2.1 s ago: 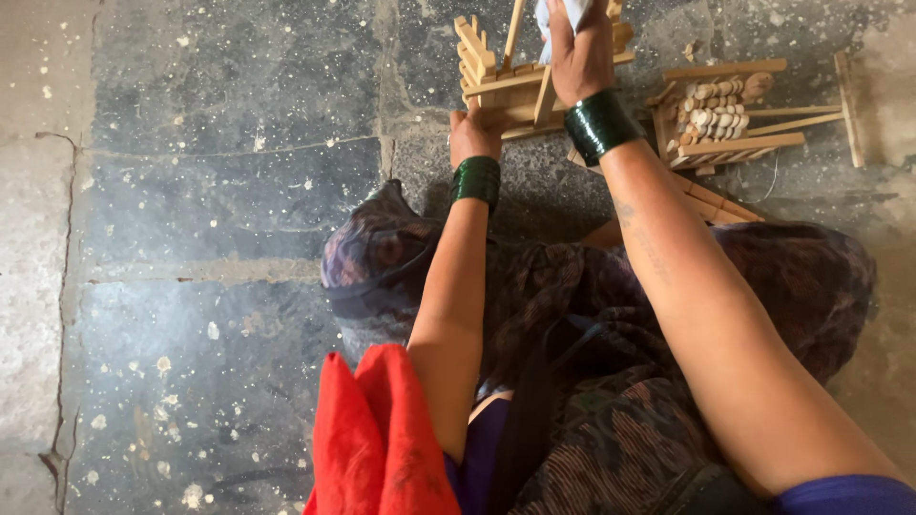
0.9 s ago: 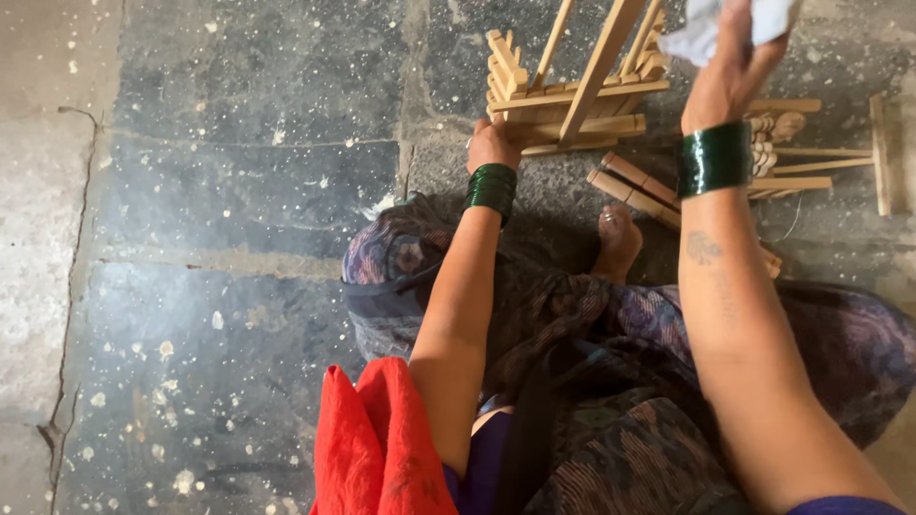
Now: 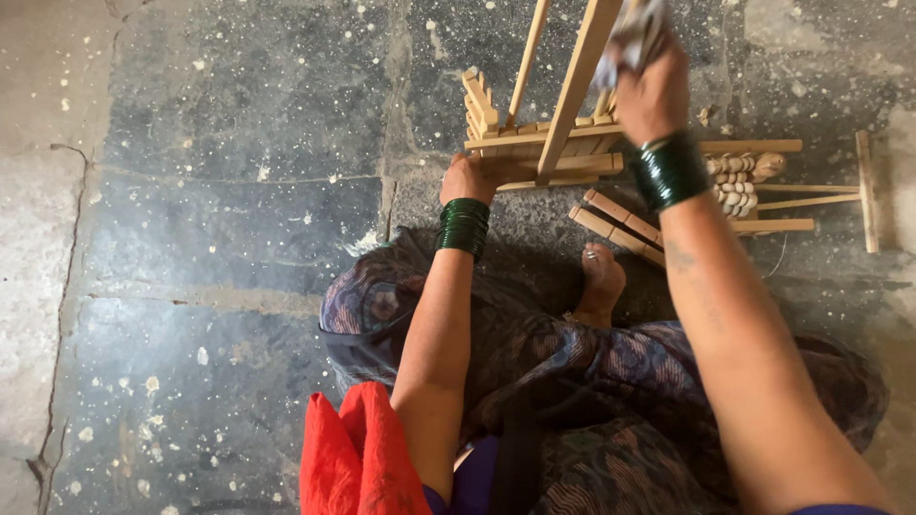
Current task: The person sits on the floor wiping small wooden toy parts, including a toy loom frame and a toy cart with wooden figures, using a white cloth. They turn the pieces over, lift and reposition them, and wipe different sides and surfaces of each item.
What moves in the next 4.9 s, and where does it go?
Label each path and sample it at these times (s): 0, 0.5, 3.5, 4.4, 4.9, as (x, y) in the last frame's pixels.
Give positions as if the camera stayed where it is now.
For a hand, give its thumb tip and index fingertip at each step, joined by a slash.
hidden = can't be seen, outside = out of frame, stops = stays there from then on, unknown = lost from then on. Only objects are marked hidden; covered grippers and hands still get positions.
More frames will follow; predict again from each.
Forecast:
white cloth: (633, 37) (654, 15) (592, 23) hidden hidden
right hand: (619, 49)/(616, 50) (636, 8)/outside (595, 15)/outside unknown

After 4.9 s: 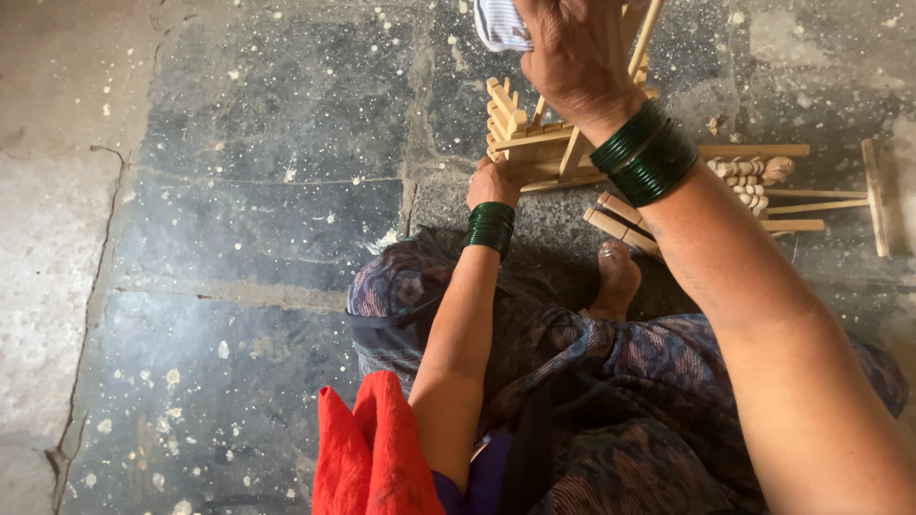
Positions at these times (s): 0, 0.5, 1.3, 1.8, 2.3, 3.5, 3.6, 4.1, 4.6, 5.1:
wooden toy cart frame with long pole and yoke: (558, 134) (564, 134) (581, 115) (580, 119) (578, 120) (573, 124) (573, 122) (574, 123) (573, 121) (547, 132)
white cloth: hidden (552, 46) (543, 169) (542, 173) (517, 172) (687, 168) (676, 169) (629, 178) (600, 188) (584, 133)

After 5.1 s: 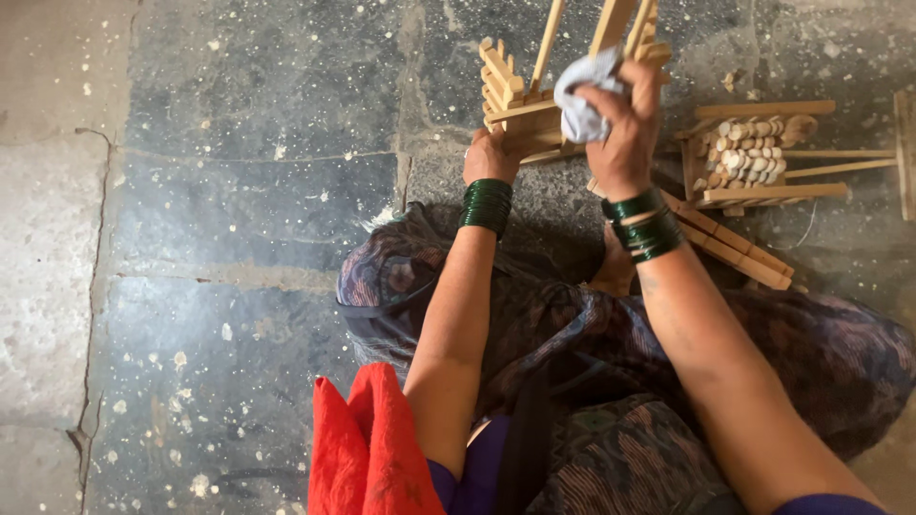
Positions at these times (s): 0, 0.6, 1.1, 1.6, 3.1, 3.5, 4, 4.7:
wooden toy cart frame with long pole and yoke: (550, 94) (580, 87) (583, 91) (584, 90) (572, 90) (583, 88) (579, 100) (549, 100)
white cloth: (587, 96) (536, 155) (528, 160) (555, 179) (584, 134) (562, 177) (621, 49) (584, 105)
right hand: (562, 96)/(572, 86) (544, 179)/(530, 143) (547, 189)/(522, 146) (561, 169)/(556, 159) (580, 148)/(583, 119) (563, 166)/(560, 157) (628, 28)/(634, 11) (582, 124)/(597, 86)

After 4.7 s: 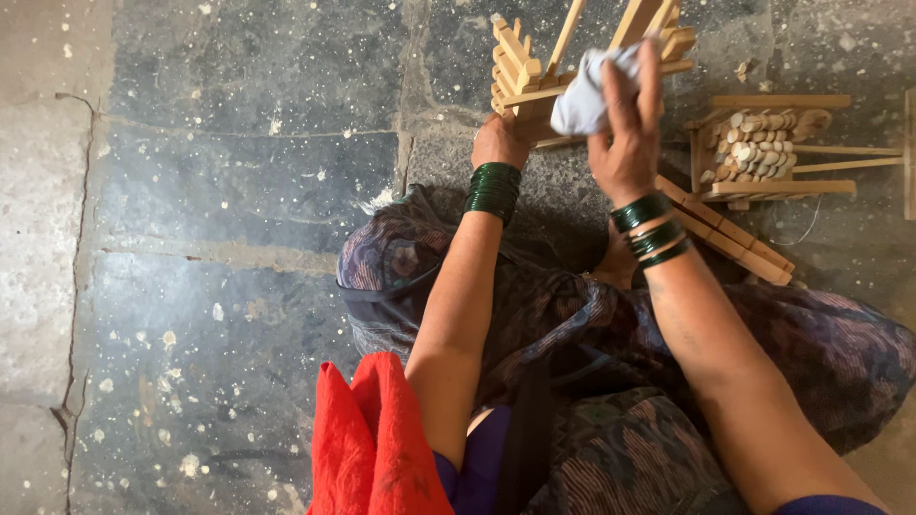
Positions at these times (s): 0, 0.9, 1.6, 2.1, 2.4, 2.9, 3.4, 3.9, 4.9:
wooden toy cart frame with long pole and yoke: (555, 83) (594, 76) (596, 75) (598, 79) (593, 80) (592, 81) (579, 92) (543, 93) (579, 87)
white cloth: (593, 90) hidden (607, 137) (701, 2) (651, 59) (678, 30) (616, 88) (577, 70) (636, 105)

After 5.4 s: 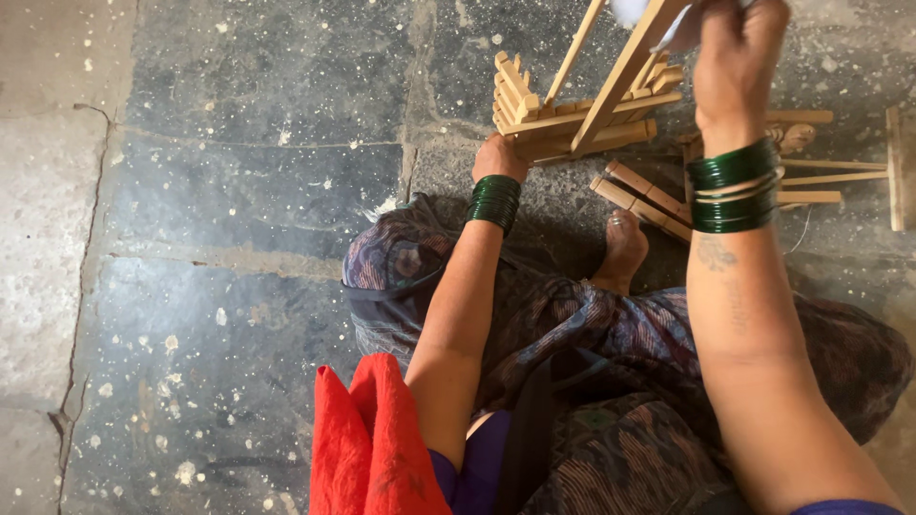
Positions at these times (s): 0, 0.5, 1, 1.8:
wooden toy cart frame with long pole and yoke: (593, 97) (590, 98) (592, 96) (558, 107)
white cloth: (661, 17) (651, 65) (659, 23) (579, 77)
right hand: outside/(708, 19) (664, 67)/(665, 52) (690, 8)/(688, 14) (565, 85)/(596, 54)

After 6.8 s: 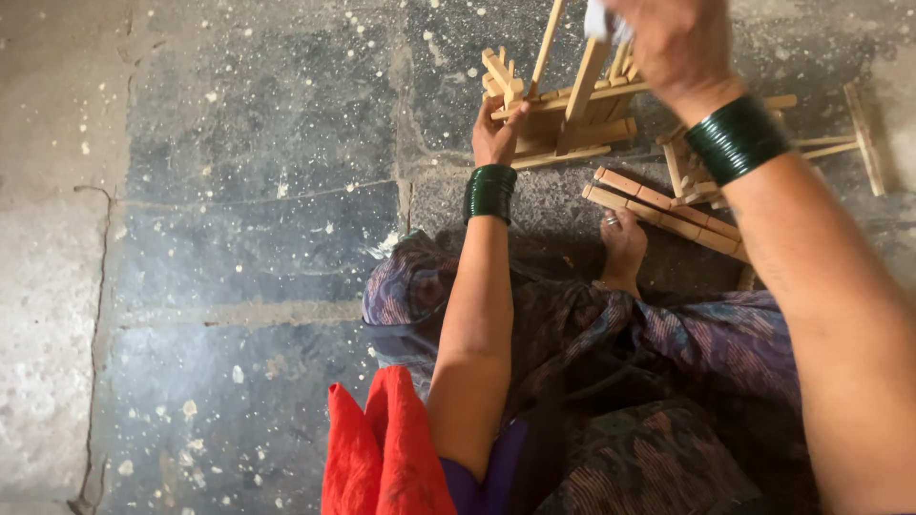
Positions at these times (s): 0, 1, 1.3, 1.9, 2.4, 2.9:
wooden toy cart frame with long pole and yoke: (572, 89) (560, 95) (557, 97) (499, 136) (505, 146) (505, 119)
white cloth: (601, 19) (623, 6) (614, 62) (547, 160) (552, 175) (530, 136)
left hand: (529, 100)/(509, 93) (513, 120)/(495, 114) (506, 117)/(458, 98) (474, 114)/(455, 93) (487, 144)/(468, 116) (463, 138)/(471, 110)
right hand: (613, 13)/(602, 13) outside (611, 63)/(603, 60) (547, 161)/(539, 143) (550, 164)/(540, 159) (530, 133)/(514, 136)

